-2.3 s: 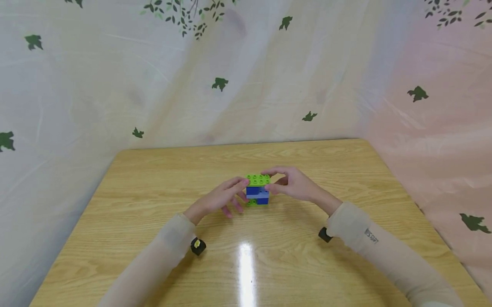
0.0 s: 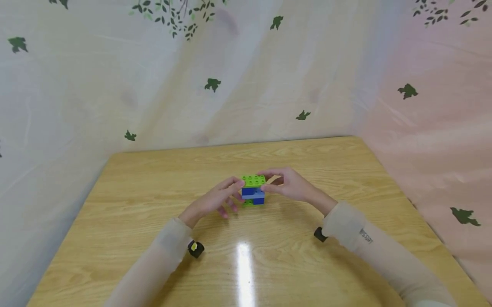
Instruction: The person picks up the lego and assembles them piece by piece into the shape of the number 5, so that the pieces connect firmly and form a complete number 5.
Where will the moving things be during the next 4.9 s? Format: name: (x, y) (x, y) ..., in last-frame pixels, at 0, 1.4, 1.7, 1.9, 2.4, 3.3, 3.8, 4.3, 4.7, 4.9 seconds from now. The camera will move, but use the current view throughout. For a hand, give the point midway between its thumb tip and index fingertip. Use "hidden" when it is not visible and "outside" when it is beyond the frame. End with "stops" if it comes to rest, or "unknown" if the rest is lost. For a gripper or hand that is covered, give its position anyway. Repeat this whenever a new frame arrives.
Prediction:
left hand: (245, 185) (247, 184) (247, 184) (246, 184) (243, 178) (241, 172) stops
right hand: (260, 182) (262, 181) (262, 182) (262, 182) (260, 177) (257, 173) stops

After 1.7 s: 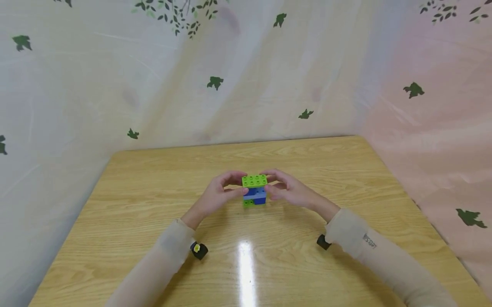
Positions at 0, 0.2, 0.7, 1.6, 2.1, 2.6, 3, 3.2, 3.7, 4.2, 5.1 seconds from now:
left hand: (248, 183) (248, 182) (245, 176) (243, 171) (241, 170) (242, 171) stops
right hand: (263, 180) (263, 181) (262, 175) (259, 172) stops

